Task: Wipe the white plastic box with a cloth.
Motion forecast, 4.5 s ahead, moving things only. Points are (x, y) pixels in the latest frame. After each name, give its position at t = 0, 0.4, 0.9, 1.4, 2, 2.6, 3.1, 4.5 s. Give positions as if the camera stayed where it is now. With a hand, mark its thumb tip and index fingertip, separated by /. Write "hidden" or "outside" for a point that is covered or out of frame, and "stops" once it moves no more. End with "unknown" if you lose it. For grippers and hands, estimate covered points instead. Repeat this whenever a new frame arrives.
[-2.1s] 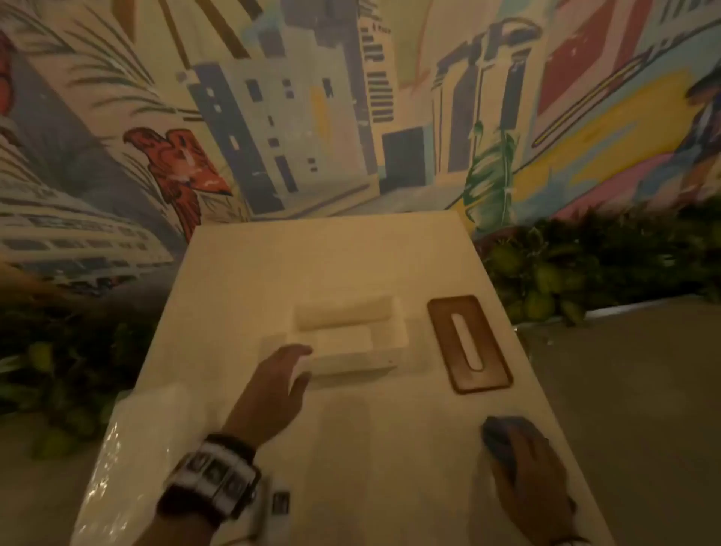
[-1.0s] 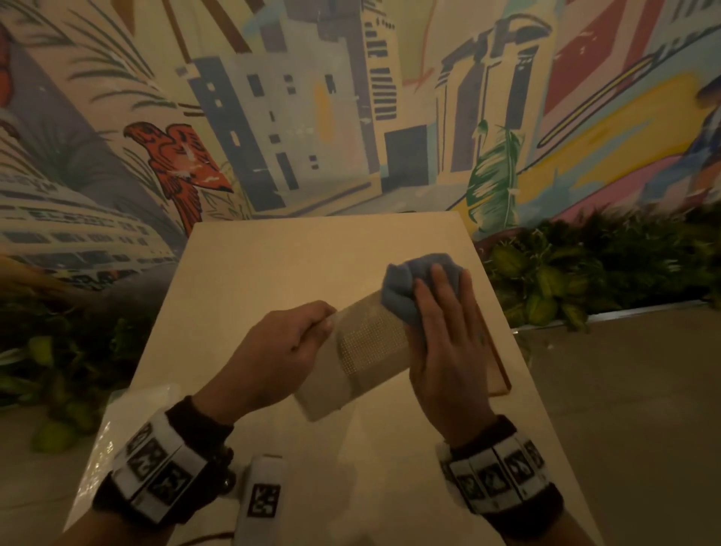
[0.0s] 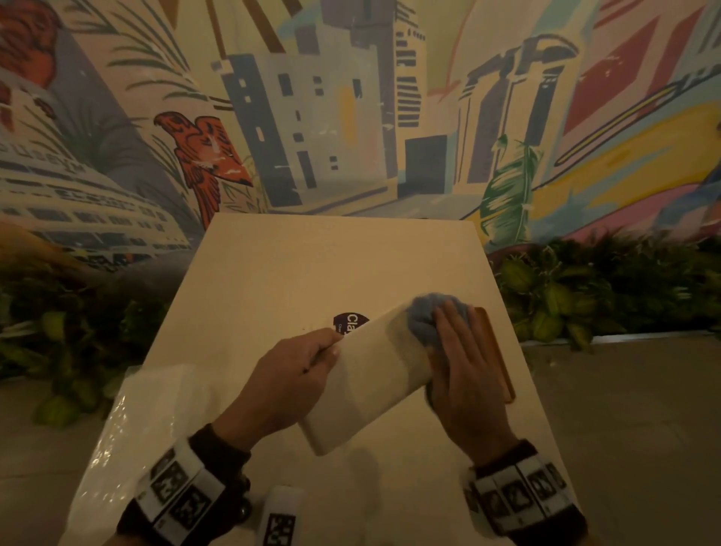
white plastic box: (370, 375) (382, 350) (377, 329) (370, 346) (371, 378) (384, 373) (389, 362) (391, 317)
blue cloth: (431, 317) (369, 362) (342, 404) (367, 380) (424, 296) (468, 368) (479, 374) (337, 333)
left hand: (337, 346)/(346, 353) (343, 335)/(348, 341) (315, 305)/(353, 332) (300, 320)/(342, 347) (339, 356)/(348, 363) (347, 399)/(339, 388) (340, 403)/(336, 381) (353, 380)/(351, 341)
right hand: (432, 347)/(439, 311) (375, 412)/(371, 362) (359, 445)/(342, 403) (384, 411)/(375, 365) (425, 324)/(430, 287) (494, 353)/(491, 331) (410, 396)/(460, 318) (349, 331)/(382, 281)

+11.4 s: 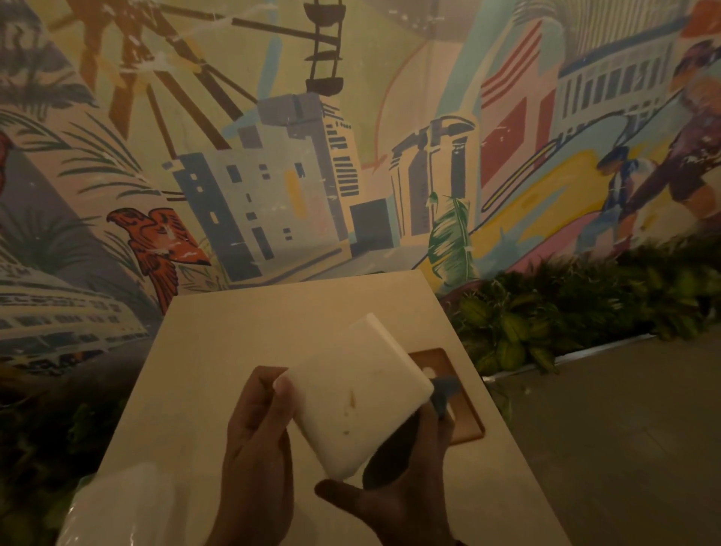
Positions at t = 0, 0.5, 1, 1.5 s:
white plastic box: hidden (339, 413) (327, 425) (316, 452)
blue cloth: hidden (409, 369) (369, 413) (303, 383)

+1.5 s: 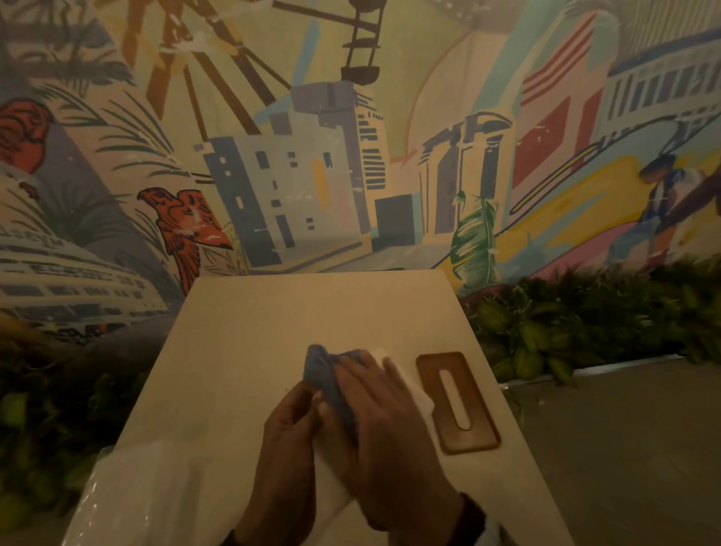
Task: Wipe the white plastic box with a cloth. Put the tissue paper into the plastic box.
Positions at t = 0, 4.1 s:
white plastic box: (336, 450) (328, 377)

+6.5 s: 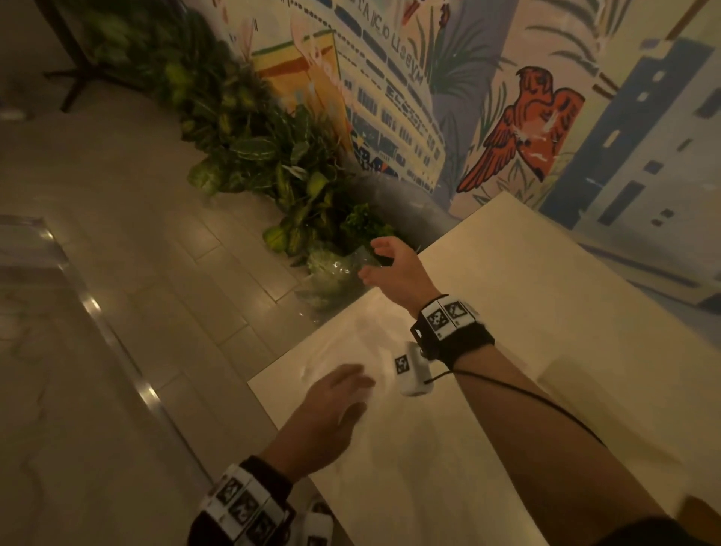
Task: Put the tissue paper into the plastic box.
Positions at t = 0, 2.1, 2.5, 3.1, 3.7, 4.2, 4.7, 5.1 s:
clear plastic tissue wrapper: (344, 315) (387, 345) stops
stack of white tissues: (355, 351) (569, 374) (660, 413) (621, 436) (612, 434) (583, 430) (577, 431) (577, 431)
left hand: (362, 404)/(374, 384) (420, 281)/(449, 307) (545, 318)/(577, 361) (597, 396)/(585, 383) (592, 380)/(579, 349) (536, 402)/(533, 391) (553, 398)/(553, 383) (368, 397)/(372, 393)
right hand: (361, 271)/(371, 245) (594, 385)/(599, 336) outside (676, 477)/(679, 483) (658, 482)/(697, 474) (617, 489)/(619, 475) (633, 482)/(649, 466) (450, 344)/(443, 335)

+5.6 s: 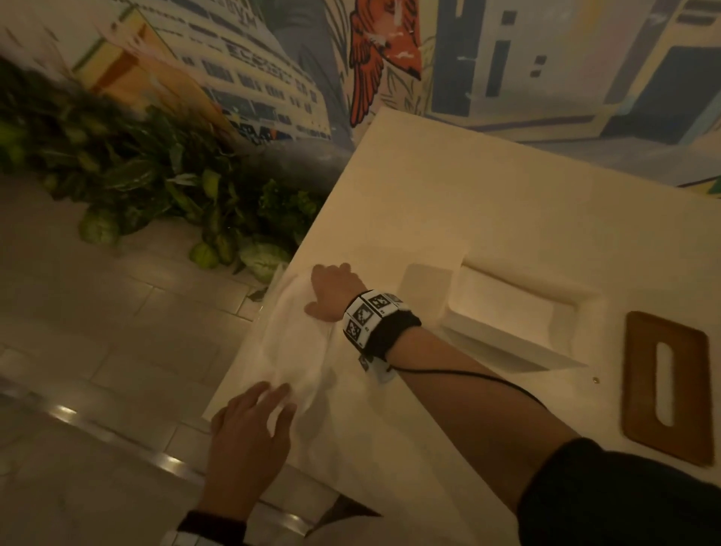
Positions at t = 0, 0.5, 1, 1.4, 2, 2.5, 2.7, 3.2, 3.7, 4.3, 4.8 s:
clear plastic tissue wrapper: (282, 349) (275, 365) (284, 347) stops
stack of white tissues: (295, 343) (283, 335) (374, 295) (575, 291) (542, 302) (532, 307) (521, 306) (504, 309) stops
stack of white tissues: hidden hidden hidden (305, 330) (305, 330) (305, 330) (305, 330) (305, 330) (305, 330) (283, 341) (276, 323)
left hand: (293, 409)/(291, 392) (300, 411)/(290, 397) (260, 307)/(275, 294) (414, 251)/(477, 262) (495, 278)/(494, 263) (490, 293)/(506, 280) (484, 306)/(491, 305) (466, 309)/(473, 300) (318, 419)/(305, 389) (316, 412)/(307, 385) (286, 365)/(300, 369)
right hand: (308, 304)/(318, 282) (288, 319)/(298, 296) (398, 284)/(407, 263) (638, 288)/(638, 256) (600, 323)/(604, 315) (568, 321)/(560, 296) (550, 332)/(534, 311) (502, 296)/(501, 281) (308, 307)/(317, 291) (305, 308)/(312, 285) (298, 318)/(302, 282)

